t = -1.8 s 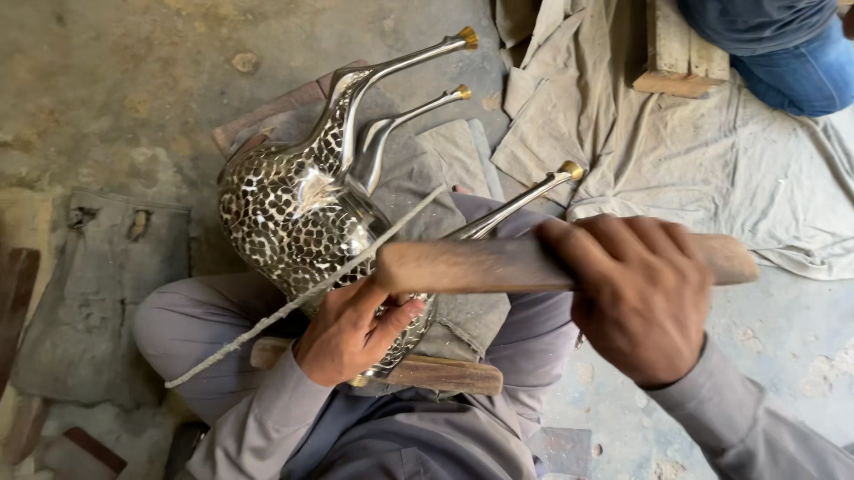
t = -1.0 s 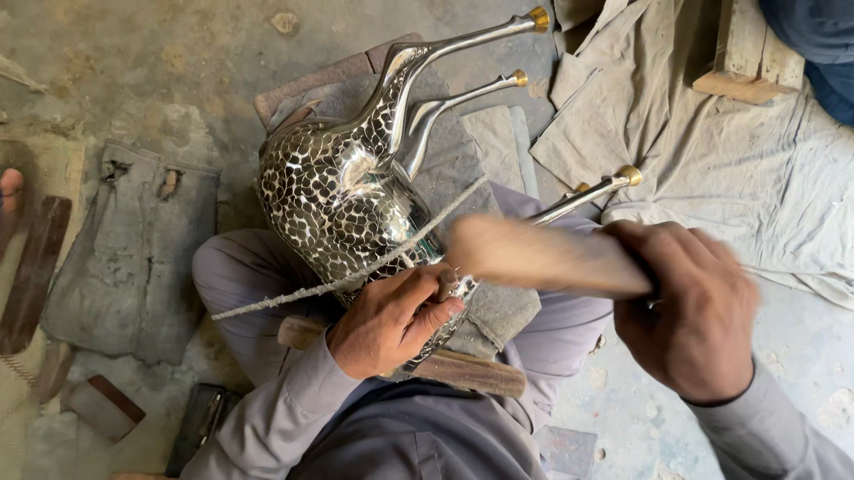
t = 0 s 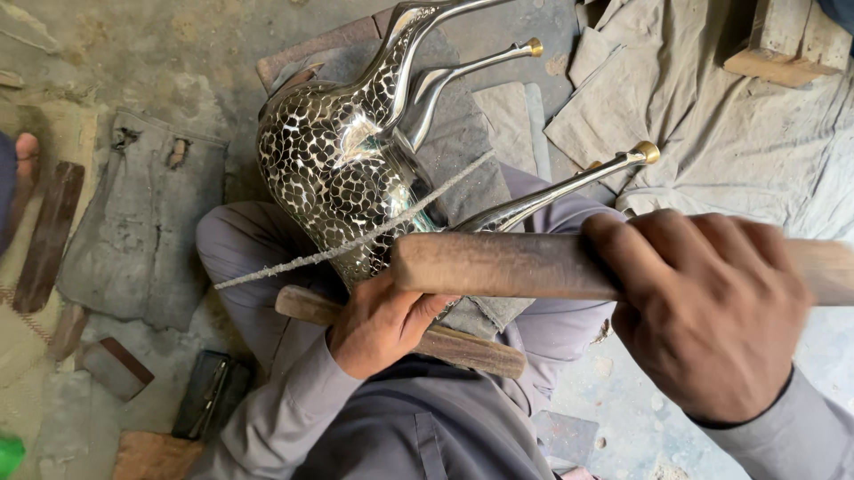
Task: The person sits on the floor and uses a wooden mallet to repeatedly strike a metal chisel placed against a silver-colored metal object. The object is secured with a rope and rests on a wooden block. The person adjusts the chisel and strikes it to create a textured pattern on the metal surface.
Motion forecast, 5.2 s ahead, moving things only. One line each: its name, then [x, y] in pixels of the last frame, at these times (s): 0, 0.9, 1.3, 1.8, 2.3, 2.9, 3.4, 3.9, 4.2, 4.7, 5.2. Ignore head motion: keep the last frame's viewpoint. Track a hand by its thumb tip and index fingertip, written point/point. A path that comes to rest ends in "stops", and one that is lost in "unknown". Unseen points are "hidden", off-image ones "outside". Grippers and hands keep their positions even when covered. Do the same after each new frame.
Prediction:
flat wooden mallet: [621, 268] [647, 260] [648, 269] [609, 282] [618, 281] [649, 286] [655, 329] [626, 315] [619, 360] [631, 339] [600, 347]
metal chisel: hidden hidden hidden hidden hidden hidden hidden [503, 261] [520, 289] [523, 293] [532, 296]
left hand: [450, 293]/[441, 272] [457, 288]/[445, 265] [445, 286]/[443, 260] [448, 286]/[444, 258] [447, 288]/[446, 256] [441, 291]/[436, 261] [436, 294]/[433, 287] [497, 289]/[514, 250] [502, 303]/[526, 285] [503, 300]/[522, 289] [503, 304]/[521, 290]
right hand: [625, 274]/[606, 217] [633, 281]/[614, 203] [636, 285]/[613, 214] [639, 293]/[612, 245] [629, 294]/[621, 234] [640, 287]/[618, 243] [642, 304]/[601, 267] [588, 345]/[614, 352] [579, 375]/[605, 355] [585, 358]/[604, 338] [593, 357]/[616, 333]

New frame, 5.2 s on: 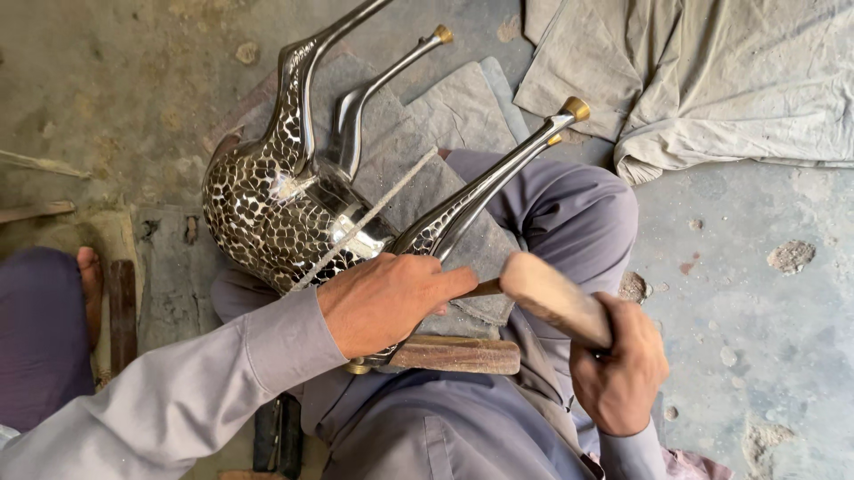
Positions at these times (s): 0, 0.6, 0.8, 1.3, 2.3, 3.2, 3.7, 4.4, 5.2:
flat wooden mallet: [587, 320] [613, 314] [619, 314] [613, 331] [602, 316] [580, 284] [615, 281] [577, 310] [607, 264]
metal chisel: [472, 289] [470, 291] [469, 290] [469, 289] [456, 276] [451, 274] [452, 276] [454, 280] [413, 263]
left hand: [444, 305]/[460, 287] [448, 308]/[466, 287] [444, 304]/[467, 287] [443, 298]/[469, 286] [442, 299]/[463, 267] [434, 299]/[450, 270] [425, 292]/[448, 275] [425, 291]/[449, 276] [419, 287]/[421, 246]
right hand: [583, 332]/[599, 301] [584, 340]/[598, 302] [574, 338]/[591, 309] [569, 345]/[593, 320] [602, 334]/[615, 294] [586, 301]/[589, 269] [580, 296]/[593, 274] [585, 329]/[590, 299] [600, 293]/[623, 257]

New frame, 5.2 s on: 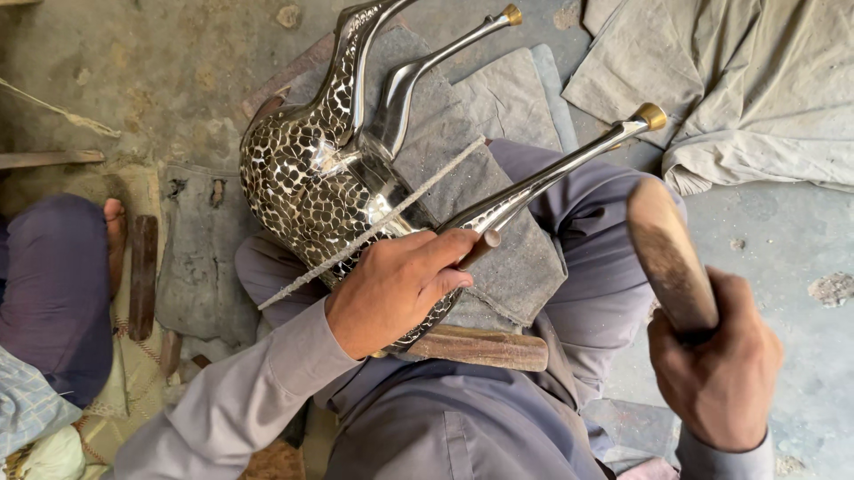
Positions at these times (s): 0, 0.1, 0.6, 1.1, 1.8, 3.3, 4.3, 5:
flat wooden mallet: [681, 280] [679, 278] [696, 256] [586, 258] [583, 276] [598, 271] [585, 300] [639, 261]
metal chisel: [472, 253] [471, 256] [399, 257] [404, 284] [423, 287] [435, 287] [391, 284] [474, 281]
left hand: [475, 280]/[484, 236] [472, 284]/[482, 241] [423, 273]/[406, 240] [428, 290]/[406, 269] [432, 293]/[422, 280] [447, 295]/[431, 264] [423, 288]/[404, 286] [467, 307]/[473, 271]
right hand: [667, 310]/[701, 275] [680, 309]/[708, 271] [705, 307]/[732, 247] [632, 275]/[573, 202] [637, 300]/[561, 203] [658, 293]/[582, 210] [638, 313]/[576, 237] [599, 313]/[637, 306]

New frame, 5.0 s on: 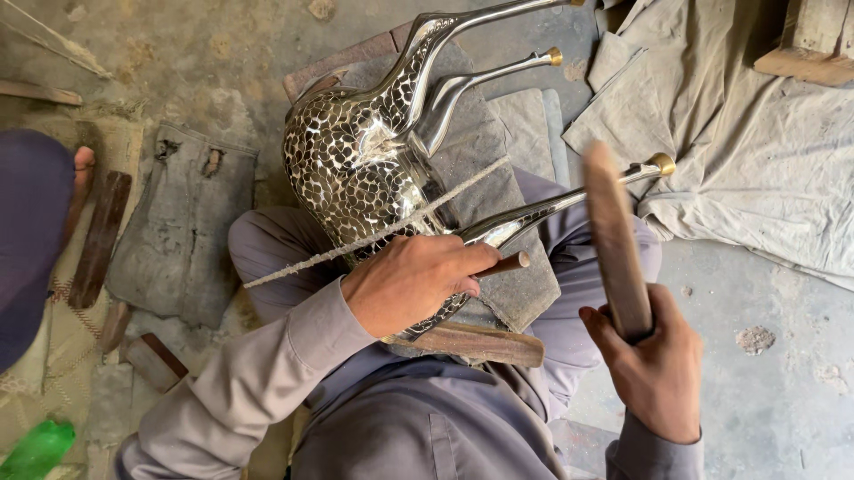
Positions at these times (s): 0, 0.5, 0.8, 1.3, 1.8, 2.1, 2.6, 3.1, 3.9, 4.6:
flat wooden mallet: [623, 273] [605, 299] [673, 295] [591, 304] [599, 309] [603, 325] [615, 331] [621, 299] [622, 289] [623, 292]
left hand: [481, 291]/[492, 259] [479, 292]/[494, 261] [479, 293]/[494, 261] [474, 291]/[493, 266] [469, 283]/[494, 267] [470, 280]/[501, 268] [472, 278]/[512, 268] [488, 278]/[501, 249] [487, 286]/[498, 259] [487, 289]/[504, 263]
right hand: [585, 314]/[616, 312] [582, 334]/[611, 317] [579, 329]/[613, 316] [570, 343]/[600, 334] [574, 352]/[601, 339] [582, 355]/[614, 347] [583, 357]/[616, 346] [590, 337]/[637, 299] [623, 303]/[648, 277] [626, 295]/[653, 275]

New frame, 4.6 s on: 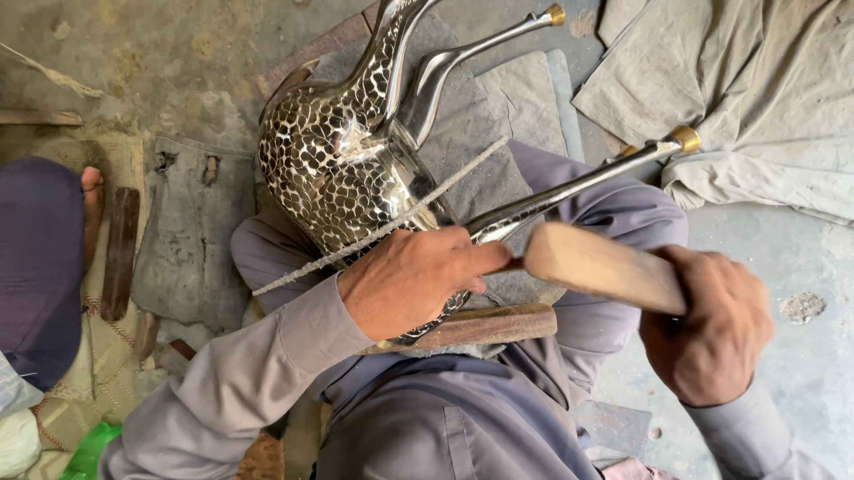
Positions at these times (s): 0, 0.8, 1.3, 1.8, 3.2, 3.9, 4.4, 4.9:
flat wooden mallet: [640, 277] [652, 278] [646, 195] [503, 198] [546, 177] [533, 204] [778, 218] [710, 232]
metal chisel: [496, 268] [492, 265] [409, 247] [414, 245] [416, 243] [420, 252] [354, 254] [413, 263]
left hand: [486, 287]/[503, 258] [479, 287]/[488, 253] [434, 258]/[415, 259] [437, 260]/[418, 262] [433, 262]/[419, 248] [438, 271]/[424, 265] [381, 273]/[365, 266] [436, 273]/[417, 272]
right hand: [644, 280]/[673, 257] [665, 287]/[676, 256] [674, 256]/[678, 164] [566, 205]/[491, 132] [578, 214]/[541, 138] [556, 232]/[519, 121] [704, 290]/[798, 267] [646, 295]/[712, 273]

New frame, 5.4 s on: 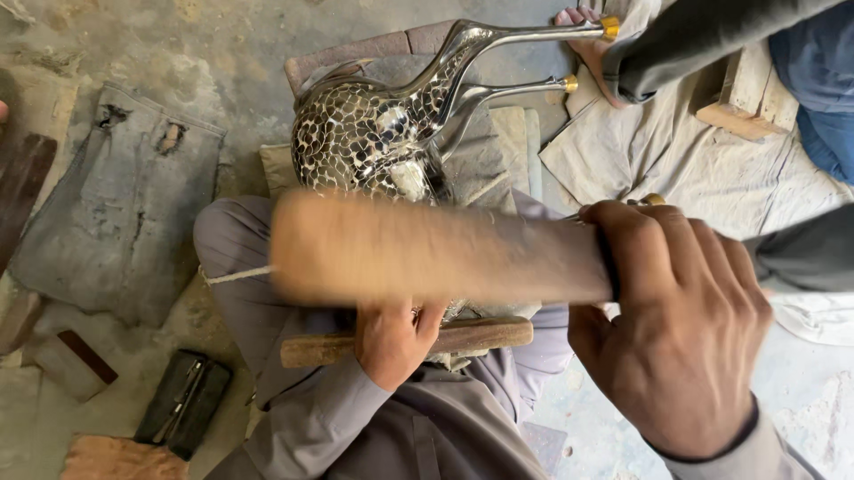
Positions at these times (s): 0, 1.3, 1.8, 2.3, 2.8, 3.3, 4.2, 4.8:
flat wooden mallet: [527, 256] [705, 347] [686, 356] [656, 346] [619, 345] [594, 346] [644, 264] [637, 260]
metal chisel: hidden [510, 281] [515, 281] [515, 282] [516, 285] [511, 285] [454, 232] [455, 234]
left hand: [448, 288]/[440, 276] [483, 291]/[516, 270] [484, 289]/[536, 270] [483, 290]/[524, 273] [486, 291]/[540, 275] [477, 285]/[524, 277] [460, 267]/[443, 244] [458, 265]/[441, 248]
right hand: [593, 271]/[587, 214] [601, 350]/[646, 325] [604, 355]/[644, 336] [599, 358]/[629, 340] [603, 362]/[637, 338] [596, 366]/[626, 339] [621, 301]/[660, 250] [637, 263]/[623, 219]

